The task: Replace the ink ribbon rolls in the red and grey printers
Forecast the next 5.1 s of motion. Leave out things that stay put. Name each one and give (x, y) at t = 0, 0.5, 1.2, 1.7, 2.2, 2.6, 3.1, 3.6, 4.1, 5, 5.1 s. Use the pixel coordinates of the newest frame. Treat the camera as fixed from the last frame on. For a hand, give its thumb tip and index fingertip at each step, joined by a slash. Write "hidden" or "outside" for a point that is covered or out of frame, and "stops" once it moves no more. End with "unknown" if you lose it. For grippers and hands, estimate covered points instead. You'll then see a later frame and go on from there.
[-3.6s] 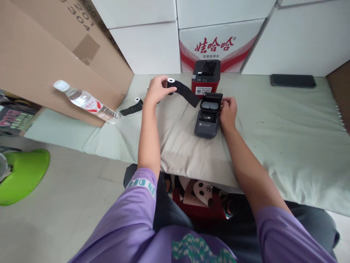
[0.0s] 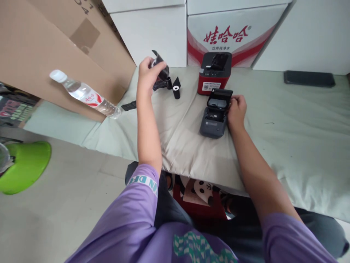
black ribbon roll with glossy tail: (160, 68) (199, 84) (224, 102) (221, 109) (219, 105) (219, 106) (220, 109) (220, 118) hidden hidden hidden
left hand: (164, 64)/(159, 68) (202, 73)/(208, 71) (224, 108)/(238, 96) (212, 118)/(214, 114) (214, 113)/(218, 108) (213, 112)/(215, 107) (211, 116)/(214, 112) (222, 110)/(215, 116) (212, 111)/(211, 105) (214, 94)/(213, 107) (212, 88)/(212, 106)
right hand: (234, 94)/(229, 99) (233, 94)/(227, 99) (234, 94)/(229, 101) (232, 95)/(229, 100) (232, 95)/(226, 99) (234, 94)/(228, 100) (234, 93)/(229, 100) (237, 92)/(226, 102) (224, 99)/(221, 104) (230, 115)/(229, 112) (214, 136)/(232, 116)

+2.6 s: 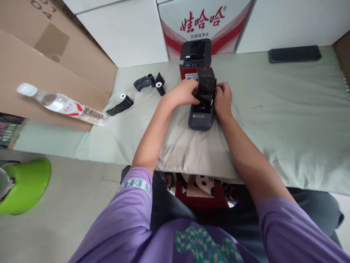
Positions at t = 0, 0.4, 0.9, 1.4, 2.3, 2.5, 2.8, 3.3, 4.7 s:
grey portable printer: (201, 116) (201, 116) (201, 116) (202, 114) (203, 114) (202, 114) (204, 114) hidden (229, 72)
black ribbon roll with glossy tail: (204, 97) (205, 99) (204, 109) hidden hidden hidden hidden hidden hidden
left hand: (199, 104)/(200, 98) (198, 108)/(200, 104) (203, 100)/(198, 108) (197, 103)/(196, 97) (198, 85)/(200, 99) (194, 79)/(198, 97) (186, 74)/(194, 93) (187, 75)/(195, 92) (193, 78)/(184, 63)
right hand: (219, 82)/(214, 89) (218, 81)/(215, 89) (220, 79)/(212, 91) (208, 88)/(206, 94) (217, 105)/(215, 101) (204, 129)/(219, 105) (193, 127)/(220, 107) unknown

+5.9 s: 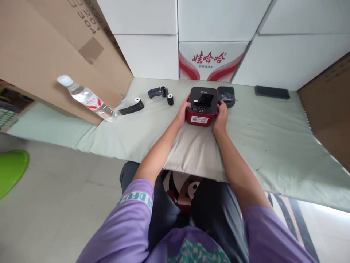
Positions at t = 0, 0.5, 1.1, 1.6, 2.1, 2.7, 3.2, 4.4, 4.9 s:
black ribbon roll with white core: hidden (203, 100) (203, 100) (204, 101) (203, 103) (208, 91) (205, 71) (173, 78) (179, 88)
left hand: (190, 103)/(195, 95) (190, 103)/(191, 94) (191, 98)/(195, 94) (200, 103)/(205, 102) (201, 105)/(203, 103) (204, 98)/(212, 91) (207, 82)/(206, 72) (181, 84)/(175, 85) (182, 92)/(179, 87)
right hand: (223, 103)/(219, 98) (222, 104)/(218, 103) (219, 103)/(215, 104) stops

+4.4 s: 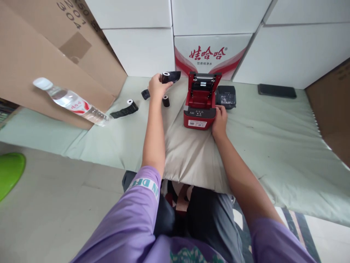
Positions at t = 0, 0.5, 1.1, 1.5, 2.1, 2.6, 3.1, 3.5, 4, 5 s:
black ribbon roll with white core: (132, 106) (132, 106) (132, 106) (132, 106) (135, 106) (202, 85) (202, 100) (199, 106) (202, 100) (203, 95)
black ribbon roll with white core: (167, 77) (174, 88) (174, 93) stops
left hand: (176, 84)/(169, 85) (178, 92)/(175, 86) (163, 77)/(155, 76) (166, 82)/(164, 81) (135, 109)/(136, 102) (192, 98)/(199, 87) (198, 105)/(202, 101) (201, 100)/(203, 101) (204, 96)/(205, 94) (201, 95)/(193, 100)

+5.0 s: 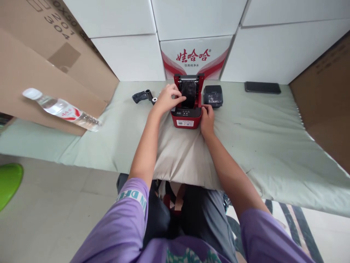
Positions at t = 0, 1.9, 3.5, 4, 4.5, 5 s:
red printer with black lid: (186, 110) (187, 108) (186, 107) (193, 75) (190, 81) (188, 85)
right hand: (203, 106)/(201, 108) (203, 105)/(200, 108) (182, 124)/(198, 102) (185, 91)/(202, 71) (187, 95)/(201, 81) (204, 106)/(229, 91)

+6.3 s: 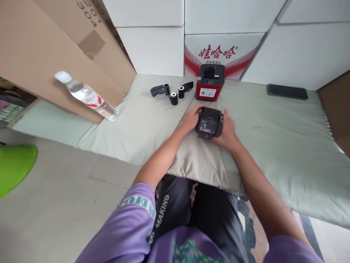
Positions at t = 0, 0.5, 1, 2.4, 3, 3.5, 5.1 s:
left hand: (199, 113)/(206, 107) (200, 119)/(208, 108) (200, 122)/(205, 109) (203, 123)/(205, 112) (208, 116)/(209, 115) (210, 115)/(210, 114) unknown

